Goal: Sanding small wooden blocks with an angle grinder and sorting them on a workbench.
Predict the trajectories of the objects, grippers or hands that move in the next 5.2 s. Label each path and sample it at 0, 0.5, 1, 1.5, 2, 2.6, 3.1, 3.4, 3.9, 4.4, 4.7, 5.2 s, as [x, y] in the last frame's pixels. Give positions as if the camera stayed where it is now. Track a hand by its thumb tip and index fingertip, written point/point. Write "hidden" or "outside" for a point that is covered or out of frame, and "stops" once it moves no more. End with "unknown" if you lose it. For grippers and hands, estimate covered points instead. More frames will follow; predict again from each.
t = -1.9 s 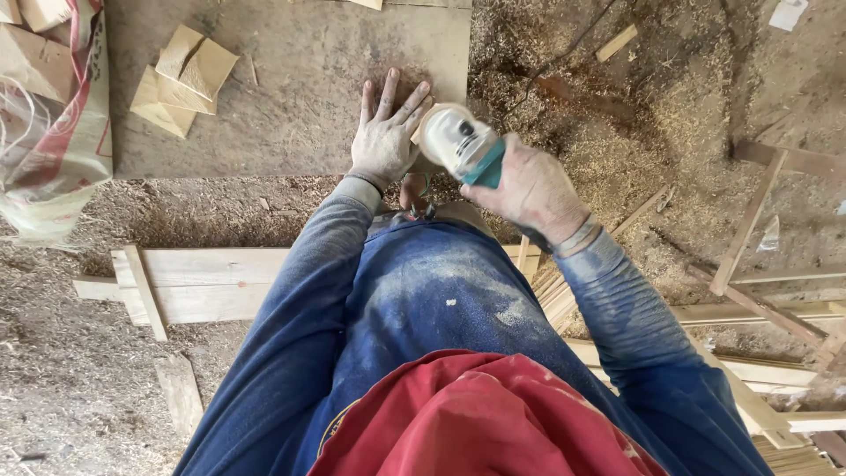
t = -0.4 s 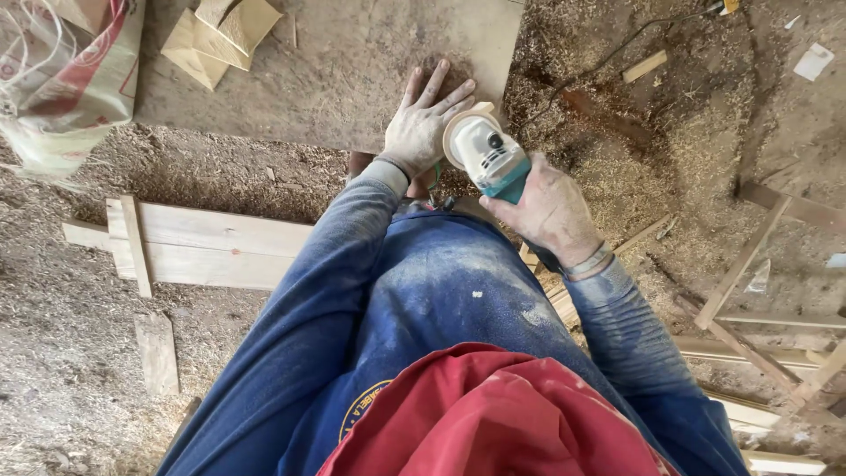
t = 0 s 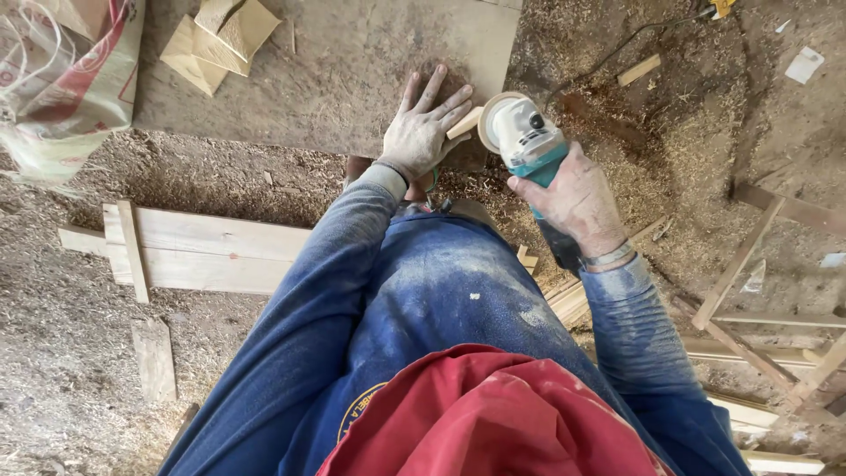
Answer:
teal and white angle grinder: [534, 155] [537, 154] [496, 180] [557, 154] [566, 183] [555, 187] [529, 170] [529, 181] [531, 182] [539, 173] [532, 172] [541, 177]
left hand: [467, 136]/[471, 98] [466, 138]/[472, 98] [459, 133]/[474, 97] [468, 136]/[474, 98] [459, 133]/[456, 121] [442, 137]/[434, 87] [450, 147]/[467, 94] [447, 144]/[466, 93] [455, 139]/[464, 94] stops
right hand: [511, 185]/[556, 155] [515, 182]/[564, 157] [480, 210]/[526, 166] [531, 180]/[571, 161] [540, 199]/[564, 180] [531, 203]/[554, 179] [507, 186]/[536, 156] [510, 199]/[535, 173] [512, 201]/[537, 174] [518, 192]/[543, 168] [510, 190]/[535, 159] [519, 198]/[545, 167]

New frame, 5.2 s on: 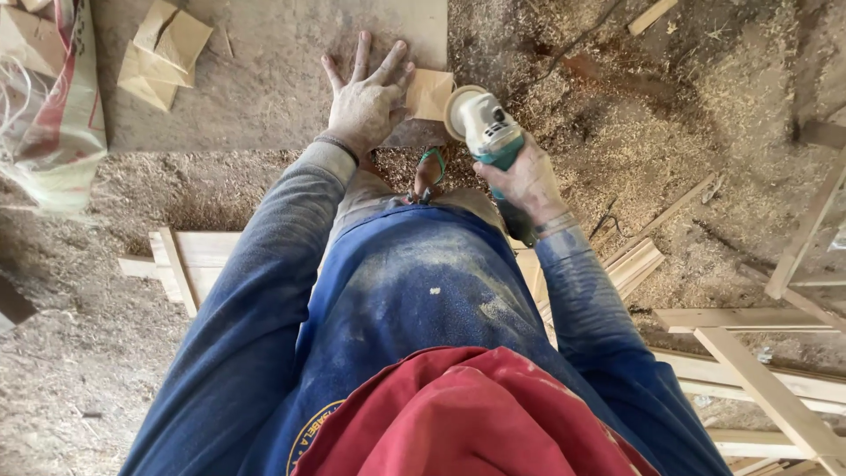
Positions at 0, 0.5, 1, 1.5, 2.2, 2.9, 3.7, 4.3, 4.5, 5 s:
teal and white angle grinder: [500, 143] [500, 130] [490, 128] [488, 136] [523, 164] [507, 148] [487, 134] [480, 138] [487, 134] [488, 146]
left hand: [410, 119]/[412, 72] [406, 116]/[415, 75] [407, 117]/[417, 74] [407, 115]/[416, 73] [433, 127]/[422, 91] [411, 142]/[404, 68] [404, 126]/[410, 70] stops
right hand: [477, 168]/[505, 132] [477, 152]/[504, 116] [471, 154]/[500, 121] [467, 162]/[494, 126] [502, 181]/[520, 177] [482, 160]/[499, 136] [462, 161]/[487, 131] [461, 165]/[493, 133] [467, 157]/[494, 127] [464, 171]/[493, 140]

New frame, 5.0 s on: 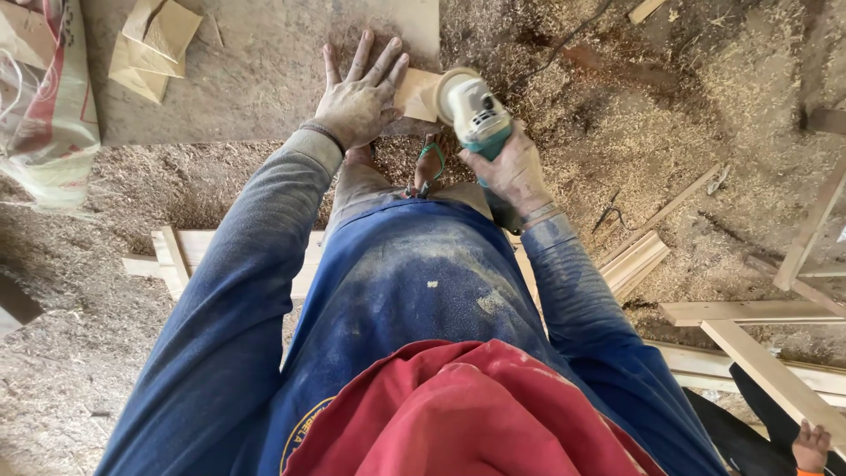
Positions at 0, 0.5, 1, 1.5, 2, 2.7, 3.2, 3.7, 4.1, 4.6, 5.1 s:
teal and white angle grinder: [484, 132] [486, 125] [499, 120] [485, 145] [486, 148] [492, 126] [486, 141] [476, 131] [511, 119] [516, 139] [482, 134]
left hand: [401, 116]/[405, 57] [404, 115]/[406, 57] [402, 115]/[405, 58] [403, 114]/[405, 58] [401, 115]/[404, 57] [401, 116]/[407, 57] [401, 113]/[406, 57] [401, 114]/[408, 55] [394, 108]/[405, 54] [410, 129]/[424, 75] [408, 124]/[418, 64]
right hand: [460, 159]/[489, 127] [465, 149]/[493, 117] [476, 143]/[505, 111] [465, 169]/[497, 138] [466, 171]/[495, 146] [473, 155]/[504, 122] [469, 165]/[498, 134] [460, 159]/[488, 123] [487, 143]/[512, 107] [493, 160]/[519, 136] [464, 156]/[494, 127]

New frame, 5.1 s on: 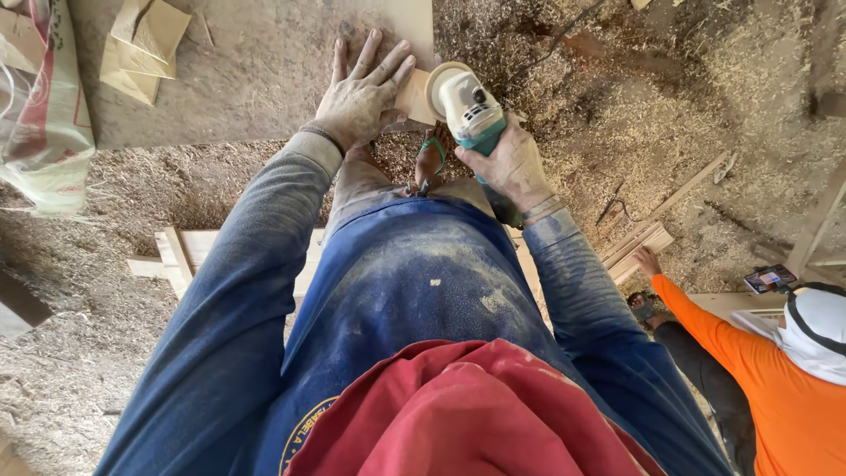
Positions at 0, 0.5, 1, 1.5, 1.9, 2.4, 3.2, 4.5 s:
teal and white angle grinder: [478, 127] [484, 115] [481, 126] [482, 131] [487, 122] [496, 122] [481, 127] [501, 149]
pyramid-shaped square wooden block: [418, 97] [418, 94] [419, 93] [419, 93] [419, 94] [419, 94] [419, 93] [401, 90]
left hand: [403, 118]/[412, 56] [404, 120]/[413, 58] [403, 120]/[412, 55] [401, 119]/[410, 56] [402, 120]/[412, 55] [403, 119]/[413, 57] [403, 120]/[412, 56] [384, 117]/[375, 45]
right hand: [461, 150]/[491, 119] [460, 146]/[490, 114] [461, 150]/[493, 121] [461, 158]/[496, 127] [462, 149]/[492, 118] [471, 148]/[501, 116] [462, 153]/[493, 125] [478, 168]/[504, 142]

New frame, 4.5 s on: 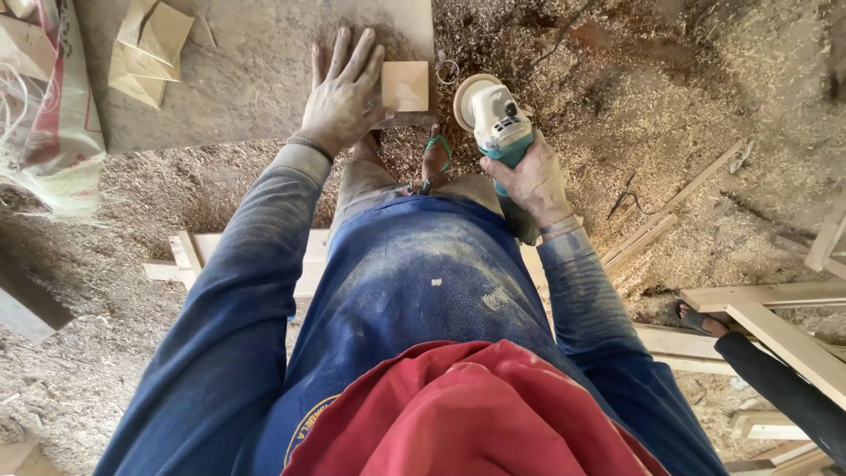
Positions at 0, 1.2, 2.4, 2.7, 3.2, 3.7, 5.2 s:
teal and white angle grinder: [506, 141] [474, 108] [482, 110] [470, 113] [477, 116] [476, 120] [521, 151]
left hand: [388, 114]/[377, 41] [399, 118]/[399, 46] [398, 118]/[398, 47] [397, 117]/[398, 47] [397, 117]/[397, 48] [396, 113]/[397, 43] [409, 121]/[364, 49]
right hand: [483, 161]/[509, 134] [454, 134]/[481, 105] [458, 141]/[489, 106] [452, 141]/[486, 112] [456, 144]/[486, 114] [456, 144]/[488, 116] [500, 169]/[524, 145]

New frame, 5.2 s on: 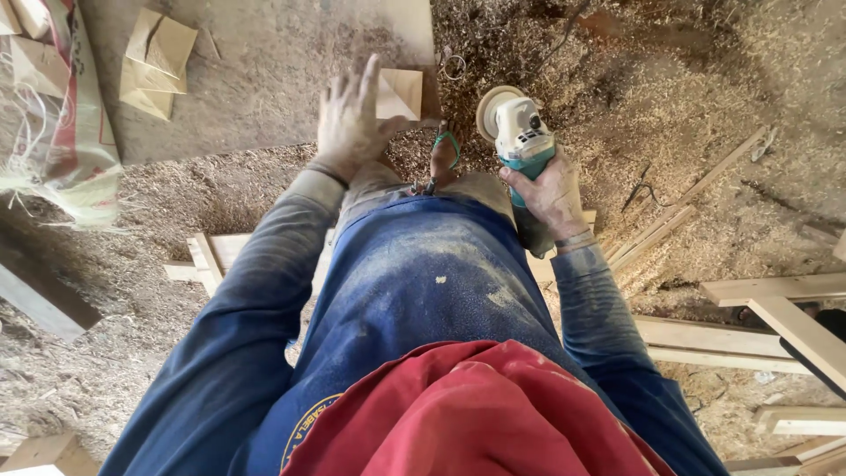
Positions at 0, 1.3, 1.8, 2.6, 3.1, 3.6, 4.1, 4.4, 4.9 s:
teal and white angle grinder: [526, 152] [508, 128] [516, 138] [468, 128] [495, 125] [493, 116] [551, 127] [560, 81] [527, 86]
pyramid-shaped square wooden block: [398, 95] [407, 91] [412, 84] [410, 89] [413, 87] [412, 86] [368, 61] stops
left hand: [412, 125]/[365, 55] [406, 137]/[371, 73] [419, 126]/[402, 60] [394, 118]/[407, 46] [396, 117]/[410, 49] [399, 116]/[408, 47] [384, 128]/[352, 75] [487, 215]/[499, 135] [458, 201]/[466, 130]
right hand: [504, 171]/[529, 146] [486, 152]/[512, 117] [492, 160]/[518, 132] [451, 153]/[484, 120] [473, 149]/[504, 110] [475, 144]/[503, 113] [527, 143]/[546, 114] [542, 93]/[557, 54] [536, 70]/[536, 51]

